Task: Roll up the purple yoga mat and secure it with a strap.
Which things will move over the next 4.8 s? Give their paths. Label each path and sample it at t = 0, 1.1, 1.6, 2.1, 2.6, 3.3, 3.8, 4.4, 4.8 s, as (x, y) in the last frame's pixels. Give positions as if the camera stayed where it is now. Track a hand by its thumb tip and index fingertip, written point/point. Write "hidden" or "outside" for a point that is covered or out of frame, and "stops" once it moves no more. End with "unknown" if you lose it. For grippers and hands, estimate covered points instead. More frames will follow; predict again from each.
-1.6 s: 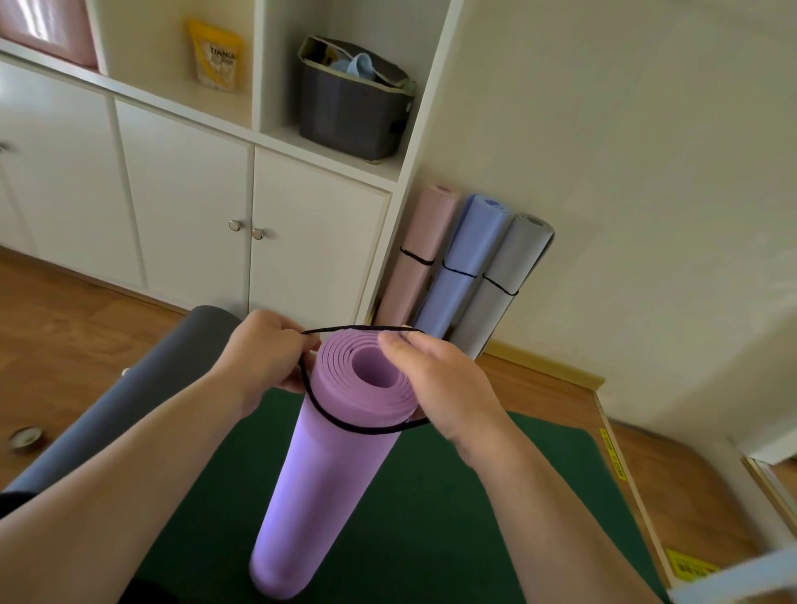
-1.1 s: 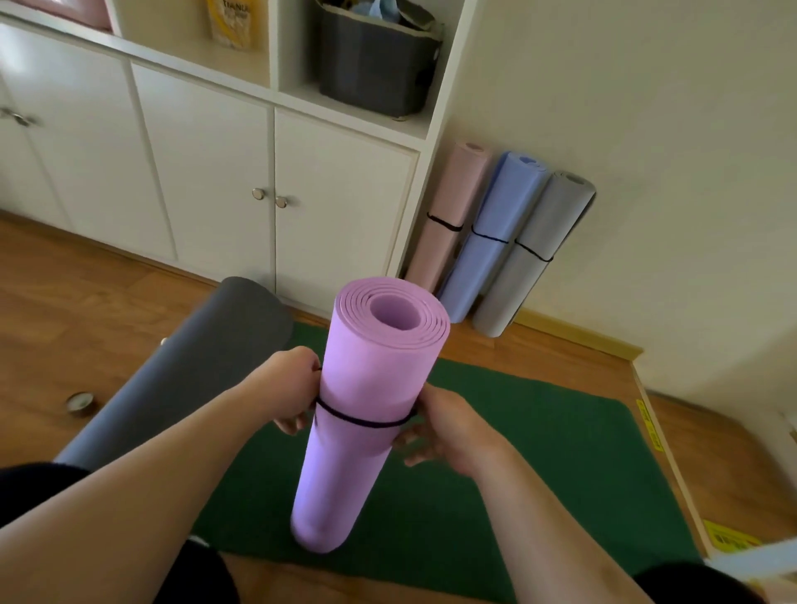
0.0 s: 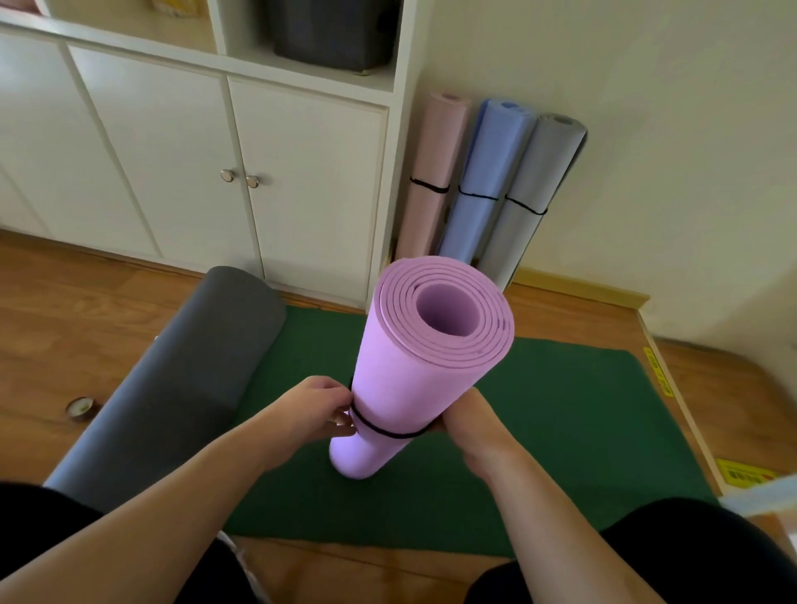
rolled purple yoga mat: (401, 380) (400, 382) (396, 373) (403, 382) (390, 384) (477, 212) (430, 204) (424, 196) (429, 208)
black elastic strap: (389, 433) (394, 431) (395, 414) (402, 423) (397, 428) (469, 257) (427, 222) (430, 211) (424, 209)
left hand: (347, 404)/(355, 412) (361, 416)/(351, 416) (409, 401)/(378, 333) (396, 402)/(394, 336) (420, 410)/(392, 325) (490, 213)/(475, 154) (436, 188)/(432, 162) (431, 186)/(420, 156) (415, 216)/(415, 195)
right hand: (441, 406)/(416, 413) (445, 421)/(441, 423) (432, 418)/(424, 375) (452, 407)/(437, 407) (463, 382)/(473, 361) (475, 202)/(532, 139) (430, 179)/(459, 155) (435, 173)/(453, 170) (443, 201)/(452, 195)

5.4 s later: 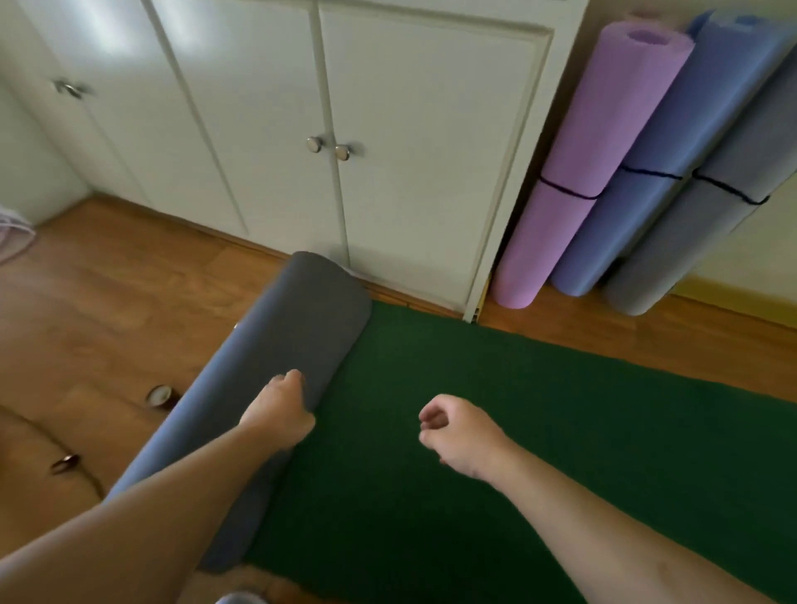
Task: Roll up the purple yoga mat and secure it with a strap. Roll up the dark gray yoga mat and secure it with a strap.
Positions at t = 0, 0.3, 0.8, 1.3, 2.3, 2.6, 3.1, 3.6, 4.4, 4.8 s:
dark gray and green yoga mat: (392, 430) (348, 403) (319, 381) (499, 566) outside outside outside outside outside outside
left hand: (302, 421)/(300, 390) (238, 441)/(196, 371) (243, 367)/(237, 363) (463, 363)/(448, 363) unknown
right hand: (422, 433)/(419, 420) (312, 463)/(301, 426) (235, 417)/(294, 406) (378, 453)/(422, 360) outside outside outside outside unknown

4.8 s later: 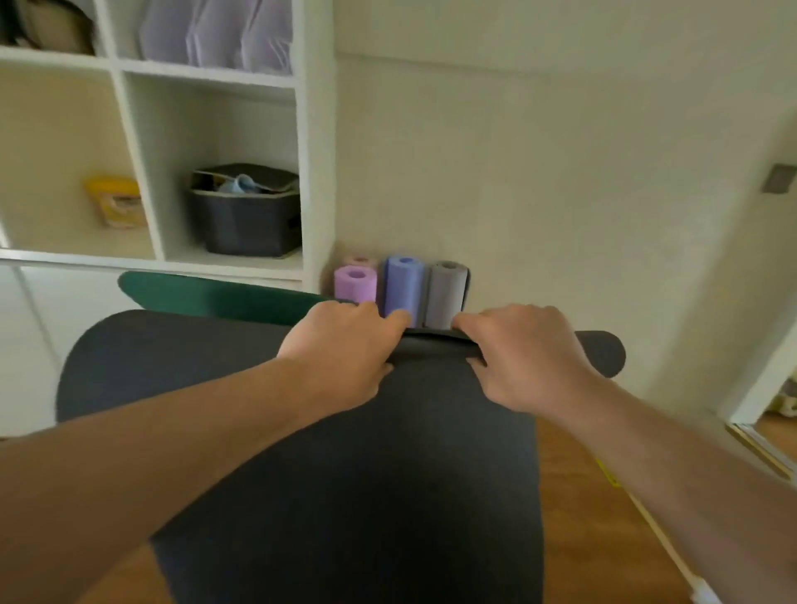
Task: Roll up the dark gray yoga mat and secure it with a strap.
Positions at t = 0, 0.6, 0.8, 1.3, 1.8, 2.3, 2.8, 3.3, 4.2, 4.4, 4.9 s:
dark gray and green yoga mat: (374, 448) (363, 538) (340, 541) (343, 547) (361, 537) (360, 544) (355, 554) (355, 568) (359, 565) stops
left hand: (400, 359)/(402, 319) (374, 507)/(382, 468) (363, 490)/(345, 494) (326, 488)/(305, 483) (354, 488)/(345, 430) (340, 506)/(325, 461) (334, 508)/(318, 462) (353, 528)/(312, 513) (336, 528)/(314, 488) (333, 512)/(319, 495) (335, 482)/(323, 498)
right hand: (466, 353)/(463, 336) (397, 515)/(380, 492) (384, 505)/(379, 497) (394, 532)/(368, 448) (402, 481)/(413, 426) (391, 504)/(403, 447) (386, 514)/(407, 464) (394, 522)/(415, 505) (391, 492)/(420, 473) (395, 492)/(422, 468) (407, 483)/(422, 495)

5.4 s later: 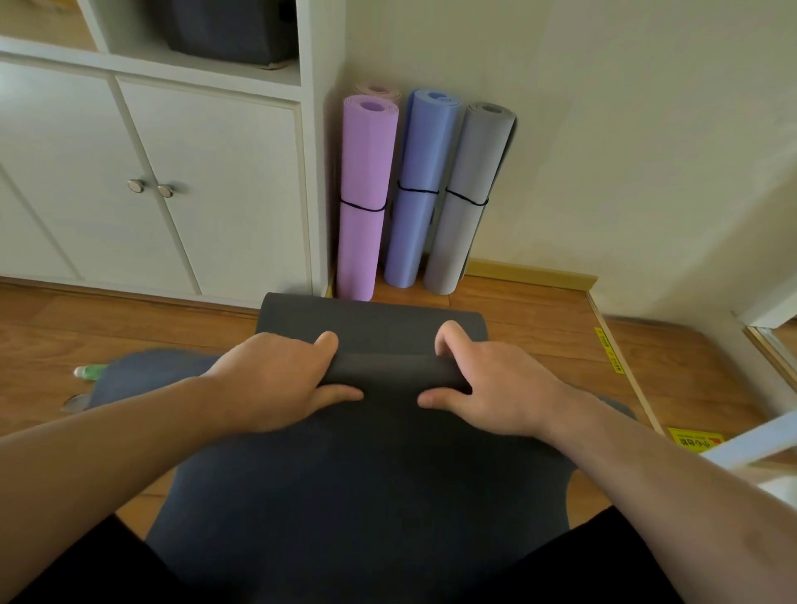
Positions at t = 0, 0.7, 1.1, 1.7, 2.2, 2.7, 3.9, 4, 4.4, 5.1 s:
left hand: (361, 396)/(320, 364) (348, 431)/(324, 420) (354, 390)/(336, 397) (362, 361)/(340, 353) (369, 432)/(340, 398) (373, 423)/(345, 410) (371, 412)/(357, 384) (372, 424)/(358, 391) (361, 440)/(359, 418) (350, 439)/(353, 404)
right hand: (417, 396)/(445, 364) (418, 434)/(436, 406) (427, 400)/(451, 411) (433, 369)/(433, 359) (416, 434)/(444, 395) (419, 412)/(432, 383) (429, 435)/(429, 374) (429, 435)/(435, 386) (409, 453)/(413, 389) (413, 440)/(410, 377)

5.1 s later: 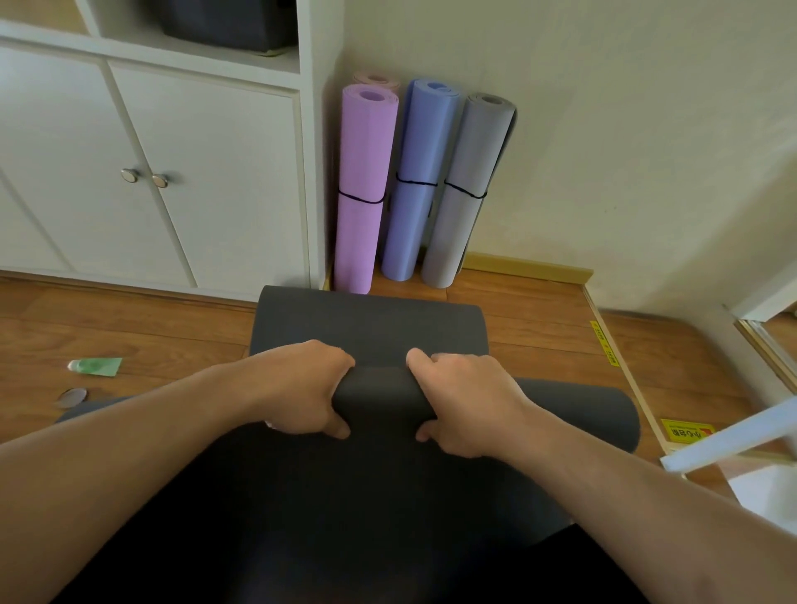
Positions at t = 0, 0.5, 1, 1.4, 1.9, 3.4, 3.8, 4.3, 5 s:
dark gray and green yoga mat: (380, 417) (384, 414) (388, 416) (382, 411) (377, 411) (389, 406) (387, 405) (381, 402) (388, 400)
left hand: (355, 430)/(358, 395) (355, 432)/(358, 388) (364, 432)/(367, 369) (358, 432)/(360, 380) (353, 436)/(359, 387) (373, 424)/(375, 363) (373, 427)/(378, 362) (370, 419)/(380, 362) (369, 435)/(379, 365)
right hand: (418, 431)/(414, 368) (424, 434)/(417, 380) (427, 431)/(420, 385) (420, 427)/(415, 385) (418, 432)/(405, 366) (418, 417)/(411, 359) (419, 413)/(414, 359) (412, 418)/(408, 352) (411, 423)/(407, 362)

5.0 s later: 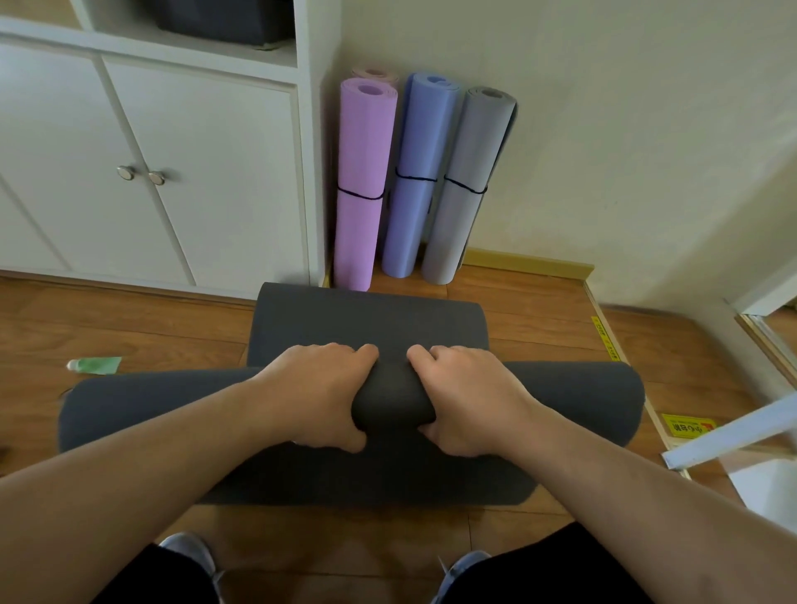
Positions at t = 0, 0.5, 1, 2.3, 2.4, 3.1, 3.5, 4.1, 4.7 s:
dark gray and green yoga mat: (390, 399) (390, 397) (392, 389) (390, 381) (391, 386) (396, 388) (391, 388) (393, 395) (389, 395)
left hand: (371, 434)/(380, 363) (372, 426)/(378, 370) (373, 412)/(374, 345) (375, 411)/(377, 342) (379, 420)/(387, 342) (375, 423)/(388, 345) (378, 421)/(384, 348) (376, 432)/(385, 361) (376, 433)/(383, 359)
right hand: (413, 422)/(408, 360) (410, 420)/(409, 355) (420, 419)/(413, 336) (409, 407)/(409, 337) (407, 409)/(411, 339) (405, 415)/(409, 349) (407, 413)/(407, 345) (405, 424)/(404, 358) (396, 423)/(400, 351)

